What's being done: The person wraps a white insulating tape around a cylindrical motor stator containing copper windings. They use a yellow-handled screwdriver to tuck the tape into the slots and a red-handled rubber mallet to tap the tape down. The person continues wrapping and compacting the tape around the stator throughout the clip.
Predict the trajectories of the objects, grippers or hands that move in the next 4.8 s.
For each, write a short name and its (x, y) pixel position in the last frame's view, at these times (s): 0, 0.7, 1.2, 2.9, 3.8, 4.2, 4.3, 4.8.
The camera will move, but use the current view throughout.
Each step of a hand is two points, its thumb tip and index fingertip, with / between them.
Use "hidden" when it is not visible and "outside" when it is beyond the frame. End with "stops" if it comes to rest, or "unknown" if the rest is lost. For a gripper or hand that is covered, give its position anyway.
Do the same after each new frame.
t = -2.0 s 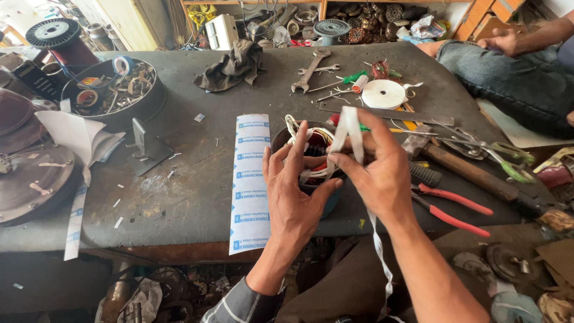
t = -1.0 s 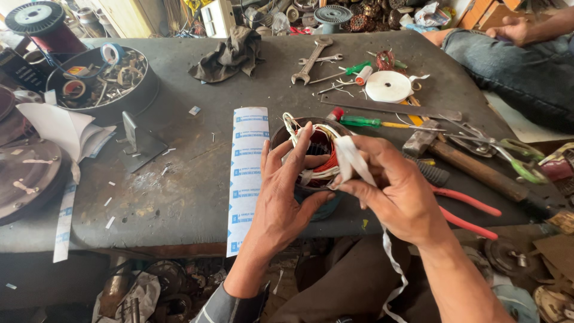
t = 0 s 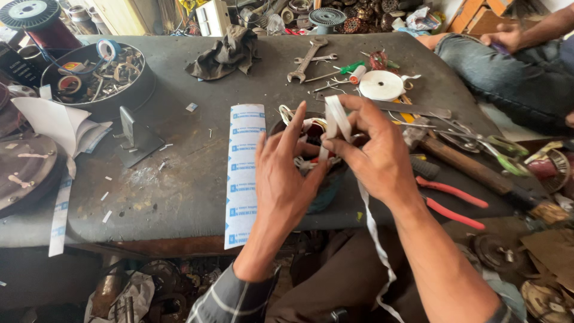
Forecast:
long strip of white insulating tape: (366, 206) (374, 202) (371, 201) (442, 264) (389, 252) (381, 265) (394, 280) (365, 304)
left hand: (326, 161)/(298, 101) (318, 148)/(286, 106) (321, 158)/(278, 115) (323, 194)/(331, 172) (374, 247)/(346, 215) (350, 212)/(345, 214) (351, 213)/(350, 210) (353, 213)/(354, 205)
right hand: (325, 145)/(335, 102) (334, 190)/(323, 140) (334, 193)/(334, 149) outside (435, 200)/(410, 209) (423, 226)/(410, 226) (444, 237)/(420, 226) (359, 211)/(366, 200)

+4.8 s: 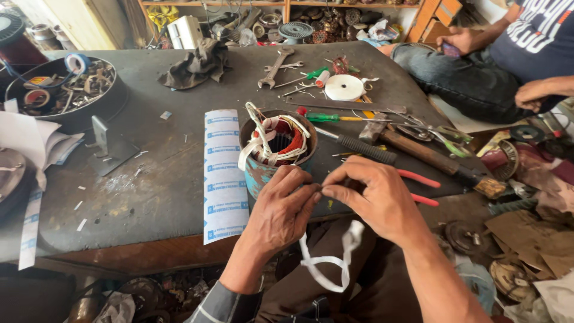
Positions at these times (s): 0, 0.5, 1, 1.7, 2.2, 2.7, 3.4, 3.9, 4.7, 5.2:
blue motor stator with copper windings: (277, 150) (276, 148) (276, 148) (280, 156) (300, 167) (295, 175) stops
long strip of white insulating tape: (334, 274) (347, 268) (327, 238) (312, 228) (317, 227) (332, 239) (340, 243) (337, 243) (331, 245) (329, 243)
left hand: (318, 195)/(319, 187) (313, 185)/(307, 171) (291, 185)/(239, 155) (277, 147)/(221, 126) (295, 180)/(249, 132) (286, 202)/(249, 158) (299, 212)/(270, 168) stops
right hand: (323, 192)/(329, 182) (331, 169)/(343, 164) (305, 139)/(310, 131) (286, 135)/(293, 128) (316, 172)/(322, 167) (329, 196)/(326, 184) (335, 206)/(325, 196) (338, 211)/(324, 200) (332, 208)/(320, 200) (335, 209)/(320, 197)

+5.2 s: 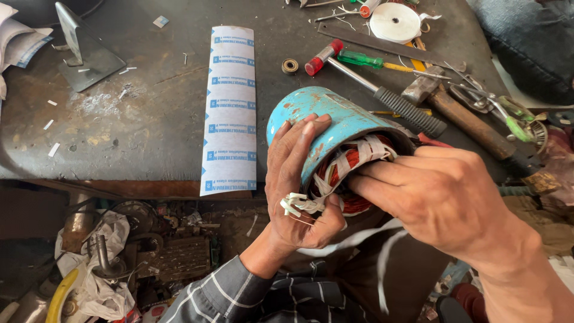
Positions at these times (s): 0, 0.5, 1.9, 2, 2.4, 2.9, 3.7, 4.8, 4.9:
blue motor stator with copper windings: (339, 148) (340, 150) (337, 130) (335, 129) stops
long strip of white insulating tape: (361, 238) (371, 242) (360, 250) (355, 253) (344, 238) (343, 248) (343, 228) stops
left hand: (329, 195)/(307, 131) (332, 192)/(307, 124) (317, 146)/(287, 69) (315, 148)/(285, 67) (312, 151)/(282, 64) stops
right hand: (378, 197)/(359, 177) (376, 194)/(359, 181) (351, 149)/(361, 145) (350, 147)/(361, 145) (345, 147)/(357, 143) (346, 151)/(361, 151) (341, 137)/(331, 131) (344, 139)/(333, 134) (344, 133)/(324, 129)

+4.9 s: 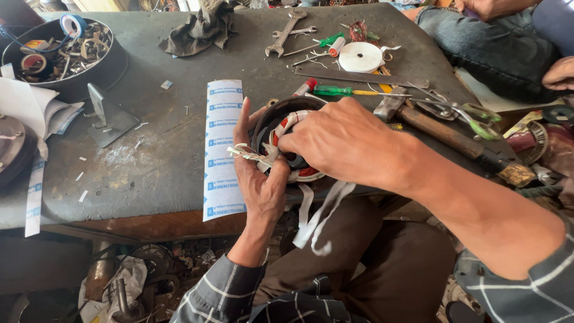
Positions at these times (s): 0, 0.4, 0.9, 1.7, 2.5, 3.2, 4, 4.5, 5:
blue motor stator with copper windings: (294, 141) (291, 136) (281, 131) (281, 120) (281, 120) (280, 117) (283, 125) (290, 132) (299, 143)
long strip of white insulating tape: (314, 224) (315, 214) (309, 201) (309, 178) (306, 185) (290, 168) (304, 175) (306, 183) (320, 199)
left hand: (278, 163)/(246, 100) (275, 153)/(243, 97) (267, 128)/(226, 89) (278, 165)/(256, 128) (281, 128)/(281, 80) (281, 125)/(282, 74) (271, 124)/(212, 78) (275, 127)/(241, 85) (289, 146)/(252, 91)
right hand: (301, 145)/(288, 144) (299, 139)/(282, 140) (299, 122)/(286, 127) (294, 120)/(280, 121) (293, 121)/(282, 115) (279, 147)/(297, 121) (320, 141)/(312, 130) (330, 171)/(328, 156) (342, 189)/(342, 176)

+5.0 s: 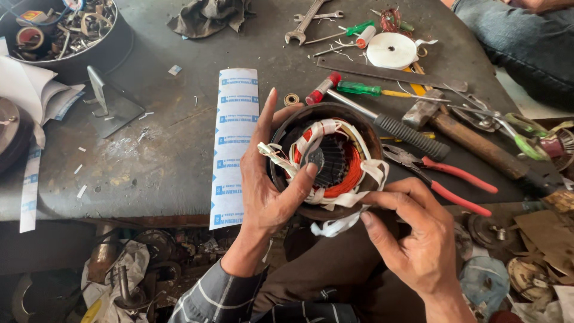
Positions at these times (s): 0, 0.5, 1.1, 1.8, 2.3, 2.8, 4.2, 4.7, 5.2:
long strip of white insulating tape: (341, 223) (346, 234) (343, 234) (345, 241) (343, 240) (345, 255) (343, 253) (339, 246) (326, 260)
yellow-handled screwdriver: (410, 136) (410, 136) hidden hidden (523, 170) (388, 232) (387, 237) (377, 233) (358, 218)
left hand: (314, 166)/(272, 94) (318, 167)/(277, 93) (322, 167)/(283, 91) (321, 171)/(283, 87) (318, 172)/(280, 93) (320, 172)/(282, 95) (322, 173)/(284, 95) (317, 169)/(280, 88) (317, 169)/(278, 89)
right hand: (368, 213)/(368, 198) (442, 158)/(439, 147) (431, 136)/(429, 116) (427, 142)/(423, 124) outside/(563, 158) (409, 248)/(420, 228) (410, 251)/(413, 232) (401, 256)/(404, 238) (381, 239)/(379, 220)

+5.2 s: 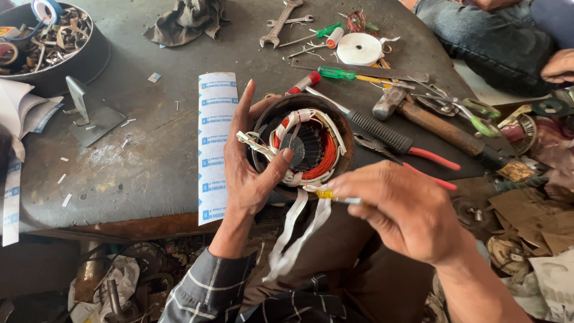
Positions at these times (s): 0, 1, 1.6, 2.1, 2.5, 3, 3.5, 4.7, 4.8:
blue motor stator with copper windings: (301, 146) (301, 148) (301, 146) (303, 148) (304, 149) (294, 134) (281, 134) (304, 140) (306, 141)
long strip of white insulating tape: (305, 235) (276, 222) (322, 219) (321, 224) (318, 223) (316, 217) (302, 196) (321, 207) (324, 208)
yellow-handled screwdriver: (330, 195) hidden hidden hidden hidden hidden hidden (426, 165) (408, 189)
left hand: (290, 153)/(250, 84) (296, 154)/(254, 82) (295, 152)/(254, 83) (299, 155)/(256, 84) (298, 155)/(257, 87) (295, 177)/(235, 84) (270, 123)/(230, 70) (295, 159)/(257, 93) (297, 160)/(260, 94)
right hand: (348, 207)/(346, 190) (290, 195)/(294, 141) (331, 153)/(319, 148) (317, 155)/(326, 154) (317, 152)/(324, 147) (310, 127)/(300, 131) (298, 124)/(289, 125) (431, 167)/(434, 131) (415, 194)/(422, 165)

